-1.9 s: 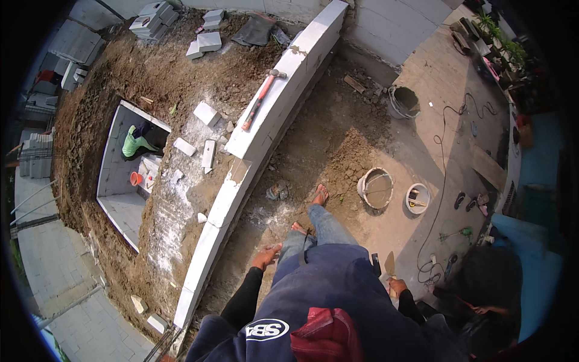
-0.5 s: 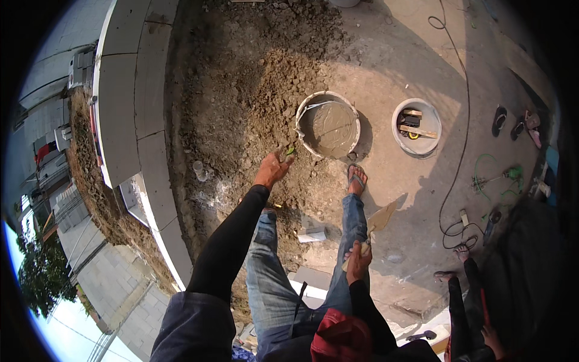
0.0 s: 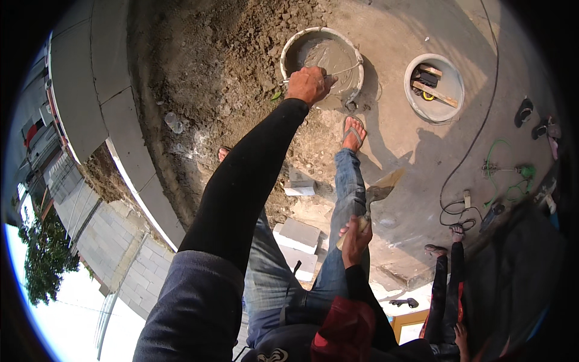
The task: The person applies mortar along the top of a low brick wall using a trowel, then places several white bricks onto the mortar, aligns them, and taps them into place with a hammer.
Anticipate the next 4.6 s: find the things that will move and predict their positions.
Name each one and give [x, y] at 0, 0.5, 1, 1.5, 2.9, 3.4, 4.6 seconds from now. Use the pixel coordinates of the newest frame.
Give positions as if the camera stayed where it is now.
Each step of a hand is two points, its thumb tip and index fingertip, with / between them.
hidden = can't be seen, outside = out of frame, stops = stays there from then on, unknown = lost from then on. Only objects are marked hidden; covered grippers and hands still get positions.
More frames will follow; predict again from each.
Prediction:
steel trowel with wooden handle: [374, 197] [375, 195] [377, 198] [356, 201] [326, 210] [337, 203] [288, 222]
white bucket of mortar: [322, 66] [323, 76] [296, 136] [292, 154] stops
narrow white brick offcut: [300, 187] [300, 187] [300, 187] [300, 187] [298, 188] [295, 202] [106, 217]
left hand: [333, 78]/[318, 80] [335, 121]/[324, 113] [311, 172]/[299, 167] [267, 149]/[259, 136] [295, 197]/[296, 184] [297, 218]/[288, 206] [121, 228]/[116, 225]
right hand: [352, 217]/[352, 222] [356, 214]/[357, 217] [360, 214]/[362, 218] [342, 218]/[346, 220] [318, 227]/[318, 222] [330, 218]/[330, 216] [284, 238]/[292, 237]

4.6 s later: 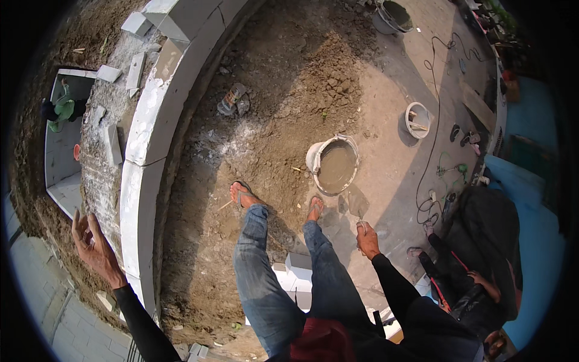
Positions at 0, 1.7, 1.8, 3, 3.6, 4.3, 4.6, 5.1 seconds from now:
steel trowel with wooden handle: [358, 208] [334, 162] [323, 157] [198, 107] [176, 62] [151, 137] [153, 132] [171, 63]
left hand: [96, 217]/[82, 210] [280, 273]/[244, 263] [275, 269]/[239, 264] [245, 252]/[223, 249] [249, 256]/[227, 254] [253, 259]/[231, 258] [252, 260]/[230, 259] [247, 260]/[224, 258]
right hand: [358, 224]/[358, 226] [344, 184]/[344, 189] [337, 178]/[337, 183] [220, 115]/[214, 103] [192, 66]/[202, 69] [164, 142]/[173, 136] [169, 138]/[179, 133] [179, 72]/[190, 81]

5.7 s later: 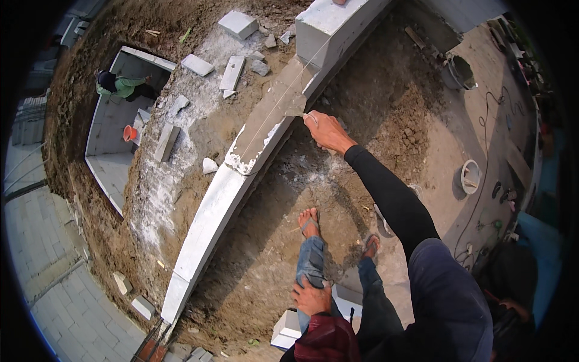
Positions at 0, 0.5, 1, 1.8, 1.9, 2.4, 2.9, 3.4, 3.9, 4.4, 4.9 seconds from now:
steel trowel with wooden handle: [293, 103] [301, 96] [313, 79] [260, 154] [257, 175] [406, 228] [388, 215] [399, 225] [351, 201] [234, 179] [237, 192]
left hand: [325, 284]/[303, 278] [324, 283]/[303, 276] [328, 284]/[306, 277] [336, 290]/[314, 286] [336, 289]/[314, 285] [328, 300]/[307, 294] [333, 305]/[316, 296] [335, 305]/[317, 298] [330, 295]/[310, 295] [326, 286]/[306, 285] [317, 285]/[296, 282]
right hand: [306, 117]/[310, 126] [315, 110]/[324, 115] [322, 95]/[324, 106] [266, 173]/[276, 175] [268, 188]/[278, 190] [406, 240]/[408, 241] [390, 224]/[393, 224] [404, 236]/[405, 235] [372, 215]/[376, 209] [263, 171]/[257, 163] [258, 201]/[265, 196]

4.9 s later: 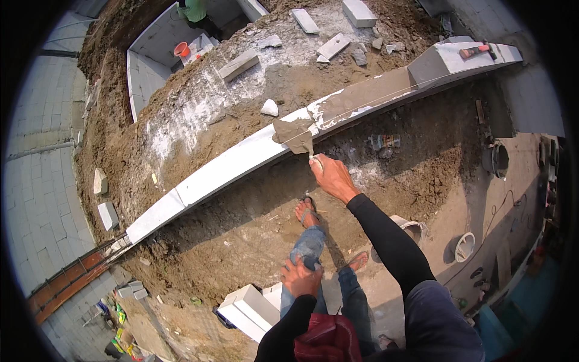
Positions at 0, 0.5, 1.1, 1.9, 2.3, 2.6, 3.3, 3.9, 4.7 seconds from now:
steel trowel with wooden handle: [299, 141] [371, 107] [273, 160] [409, 97] [323, 128] [294, 149] [393, 98] [311, 130] [395, 247]
left hand: [317, 268]/[297, 257] [313, 270]/[293, 259] [315, 269]/[294, 261] [314, 271]/[294, 260] [313, 271]/[293, 260] [312, 273]/[293, 264] [313, 271]/[293, 260] [316, 276]/[296, 266] [311, 293]/[294, 283]
right hand: [317, 159]/[322, 159] [379, 121]/[375, 133] [287, 171]/[289, 179] [409, 110]/[405, 121] [333, 143]/[326, 154] [309, 161]/[307, 173] [395, 111]/[394, 124] [317, 144]/[313, 156] [391, 260]/[391, 262]

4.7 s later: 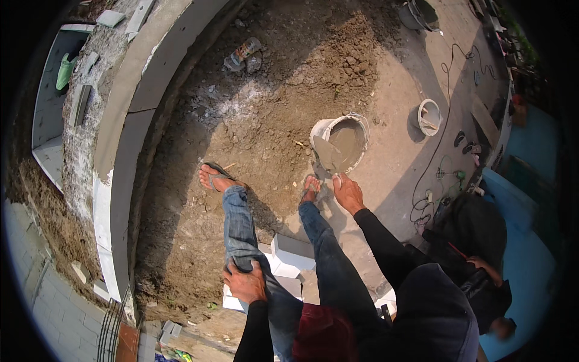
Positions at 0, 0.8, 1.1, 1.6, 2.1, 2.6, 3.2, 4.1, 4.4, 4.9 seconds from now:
steel trowel with wooden handle: [330, 159] [339, 162] [354, 158] [155, 161] [115, 153] [127, 128] [130, 172] [347, 155] [323, 158] [347, 169]
left hand: [252, 263]/[229, 261] [259, 268]/[234, 264] [259, 264]/[233, 261] [260, 253]/[237, 252] [245, 251]/[225, 252] [235, 251]/[217, 251] [238, 253]/[216, 252] [245, 271]/[221, 263] [252, 273]/[229, 265] [262, 264]/[231, 254]
right hand: [333, 177]/[337, 178] [345, 174]/[344, 182] [361, 177]/[362, 185] [183, 165]/[191, 151] [136, 161]/[135, 148] [135, 139]/[149, 141] [144, 186]/[157, 183] [356, 169]/[357, 164] [337, 168]/[339, 162] [348, 182]/[351, 183]

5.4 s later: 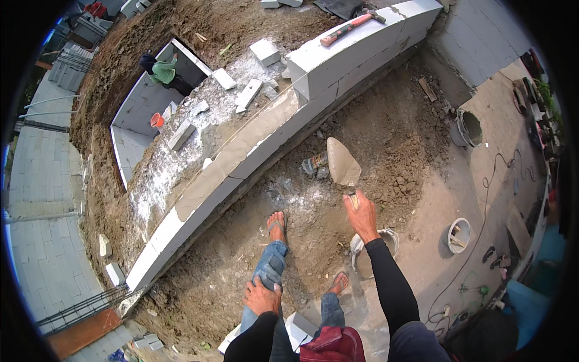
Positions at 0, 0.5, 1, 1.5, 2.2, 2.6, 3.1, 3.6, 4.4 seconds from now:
steel trowel with wooden handle: [346, 170] [307, 89] [325, 120] [323, 93] [318, 99] [315, 98] [314, 96] [305, 84] [344, 106]
left hand: [277, 287]/[257, 278] [266, 264]/[247, 258] [263, 263]/[244, 253] [263, 269]/[244, 260] [265, 274]/[246, 265] stops
right hand: [346, 197]/[355, 199] [313, 109]/[318, 120] [323, 139]/[329, 142] [320, 115]/[326, 122] [316, 118]/[324, 125] [315, 123]/[324, 124] [319, 118]/[329, 118] [310, 102]/[321, 101] [345, 133]/[351, 129]

